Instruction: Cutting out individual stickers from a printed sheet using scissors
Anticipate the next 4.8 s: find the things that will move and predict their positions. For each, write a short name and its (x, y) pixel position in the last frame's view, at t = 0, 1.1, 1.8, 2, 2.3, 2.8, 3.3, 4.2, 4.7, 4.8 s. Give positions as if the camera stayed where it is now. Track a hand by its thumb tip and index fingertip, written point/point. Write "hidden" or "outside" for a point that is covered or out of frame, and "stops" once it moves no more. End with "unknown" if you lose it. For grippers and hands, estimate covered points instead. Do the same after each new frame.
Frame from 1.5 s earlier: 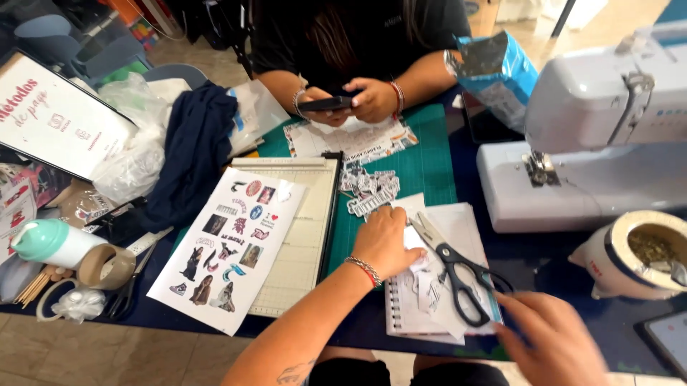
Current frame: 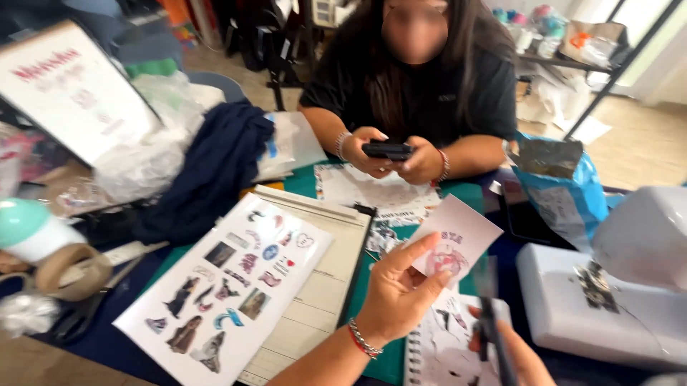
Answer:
dark-handled scissors: (488, 316) (482, 305) (481, 304) (477, 303) (480, 301) (481, 301) (475, 304) (469, 306) (471, 313) (472, 312)
pink TINISTA sticker paper: (453, 244) (459, 256) (460, 254) (458, 253) (460, 255) (461, 255) (455, 254) (444, 258) (453, 270) (452, 270)
left hand: (445, 275)/(438, 236) (450, 287)/(451, 252) (453, 289)/(454, 253) (451, 287)/(451, 251) (453, 289)/(454, 253) (450, 288)/(452, 255) (445, 279)/(445, 258) (432, 269)/(434, 248) (443, 279)/(439, 249) (441, 276)/(437, 251)
right hand: (488, 316)/(471, 308) (500, 381)/(452, 308) (501, 380)/(452, 309) (499, 377)/(451, 307) (497, 373)/(450, 307) (499, 371)/(457, 319) (493, 370)/(461, 332) (483, 371)/(458, 334) (489, 373)/(451, 322) (489, 372)/(452, 325)

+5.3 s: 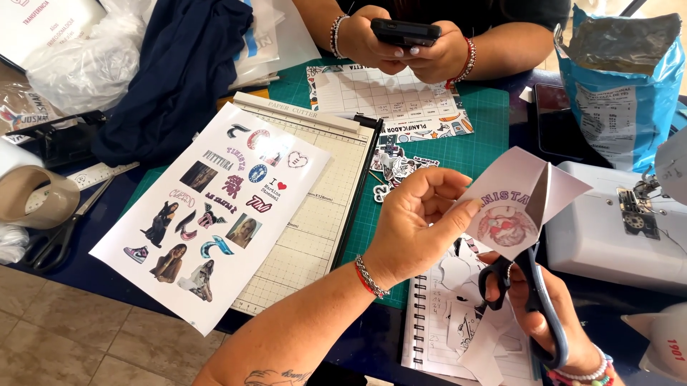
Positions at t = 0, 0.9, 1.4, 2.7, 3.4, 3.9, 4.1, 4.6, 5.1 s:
dark-handled scissors: (525, 253) (530, 252) (530, 249) (519, 245) (510, 242) stops
pink TINISTA sticker paper: (513, 205) (523, 205) (520, 202) (496, 197) (480, 189) (490, 203) (486, 201) stops
left hand: (475, 208)/(468, 188) (481, 218)/(470, 193) (477, 210)/(470, 192) (479, 211)/(455, 168) (458, 192)/(431, 151) (471, 204)/(444, 157) (466, 198)/(437, 148) stops
right hand: (536, 319)/(497, 272) (534, 312)/(490, 255) (530, 309)/(502, 270) (519, 310)/(497, 274) (518, 314)/(481, 269) (528, 315)/(494, 269) (527, 316)/(484, 265) (525, 318)/(485, 274) (526, 316)/(494, 275)

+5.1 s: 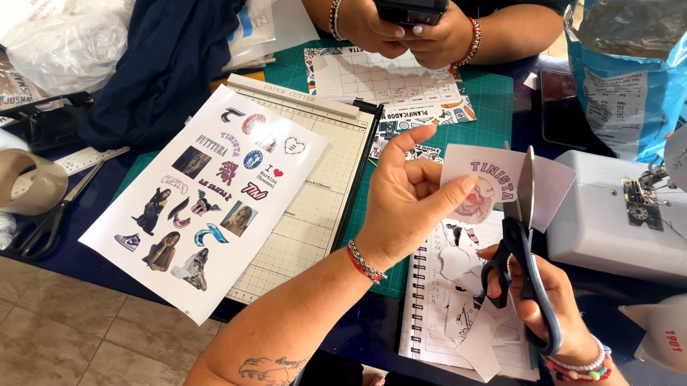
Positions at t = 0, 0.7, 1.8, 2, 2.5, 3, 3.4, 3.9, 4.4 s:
dark-handled scissors: (517, 231) (502, 235) (512, 232) (506, 235) (510, 236) (517, 233) (503, 236) (507, 236) (514, 233)
pink TINISTA sticker paper: (488, 187) (471, 179) (484, 191) (476, 188) (483, 197) (488, 199) (474, 191) (481, 199) (487, 200)
left hand: (467, 183)/(438, 134) (452, 167)/(417, 119) (464, 180)/(433, 129) (459, 175)/(430, 128) (469, 183)/(442, 135) (471, 187)/(446, 140) (460, 176)/(432, 129) (470, 184)/(443, 135) (471, 188)/(446, 142)
right hand: (527, 308)/(495, 266) (516, 309)/(479, 265) (525, 310)/(484, 263) (522, 311)/(482, 268) (527, 312)/(493, 272) (532, 311)/(501, 272) (520, 313)/(481, 271) (524, 313)/(482, 264) (528, 310)/(493, 265)

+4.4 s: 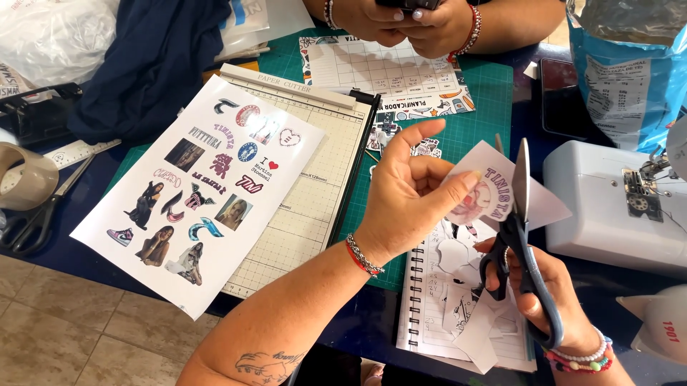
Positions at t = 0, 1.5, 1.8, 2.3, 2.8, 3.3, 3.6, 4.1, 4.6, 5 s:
dark-handled scissors: (514, 225) (498, 228) (503, 228) (512, 227) (497, 230) (502, 229) (507, 227) (497, 228) (502, 226) (507, 227)
pink TINISTA sticker paper: (487, 191) (469, 189) (476, 193) (485, 197) (468, 191) (473, 197) (478, 198) (465, 191) (468, 171) (476, 181)
left hand: (471, 179)/(445, 131) (465, 173)/(434, 121) (471, 180)/(442, 129) (476, 185)/(448, 132) (465, 173)/(436, 123) (472, 180)/(446, 131) (474, 183)/(446, 132) (466, 173)/(435, 123) (478, 189)/(449, 133) (486, 202)/(459, 143)
right hand: (528, 303)/(492, 257) (518, 306)/(480, 270) (522, 306)/(471, 251) (527, 305)/(494, 269) (520, 308)/(478, 267) (522, 305)/(482, 265) (524, 305)/(493, 268) (515, 304)/(484, 274) (516, 303)/(475, 257) (520, 303)/(470, 245)

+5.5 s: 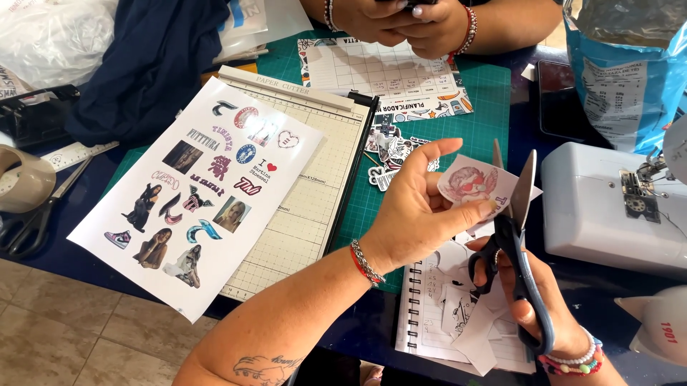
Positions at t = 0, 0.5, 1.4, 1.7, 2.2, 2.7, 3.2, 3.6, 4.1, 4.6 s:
dark-handled scissors: (508, 229) (506, 229) (493, 234) (487, 236) (493, 237) (503, 232) (499, 234) (509, 234) (514, 231) (514, 228)
pink TINISTA sticker paper: (479, 190) (477, 178) (485, 169) (485, 172) (490, 178) (491, 176) (478, 184) (487, 195) stops
left hand: (487, 209)/(463, 150) (480, 196)/(453, 142) (471, 182)/(430, 122) (467, 180)/(421, 115) (474, 191)/(435, 126) (478, 190)/(438, 130) (470, 185)/(449, 135) (479, 195)/(463, 150) stops
right hand: (523, 306)/(486, 260) (521, 305)/(488, 267) (513, 309)/(472, 269) (511, 312)/(477, 282) (517, 313)/(464, 262) (520, 308)/(493, 273) (518, 314)/(476, 273) (531, 315)/(472, 251) (529, 308)/(480, 251) (522, 302)/(496, 270)

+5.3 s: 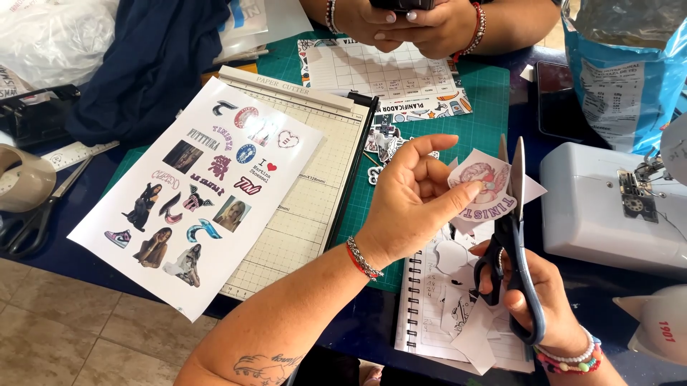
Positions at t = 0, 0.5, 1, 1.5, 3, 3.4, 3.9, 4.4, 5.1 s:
dark-handled scissors: (509, 222) (505, 223) (501, 223) (515, 226) (502, 233) (493, 237) (490, 235) (512, 223) (512, 221)
pink TINISTA sticker paper: (482, 188) (475, 180) (470, 174) (457, 170) (474, 185) (475, 175) (473, 173) (488, 182) (491, 180)
left hand: (476, 190)/(456, 148) (467, 180)/(449, 143) (461, 174)/(442, 139) (470, 187)/(458, 159) (484, 200)/(467, 165) (474, 187)/(450, 146) (469, 183)/(450, 150) (482, 199)/(470, 168) (480, 196)/(468, 168)
right hand: (512, 296)/(490, 269) (509, 297)/(479, 260) (506, 294)/(474, 257) (521, 302)/(471, 244) (514, 307)/(468, 249) (507, 308)/(474, 270) (506, 305)/(480, 284) (519, 300)/(487, 263) (516, 295)/(495, 268)

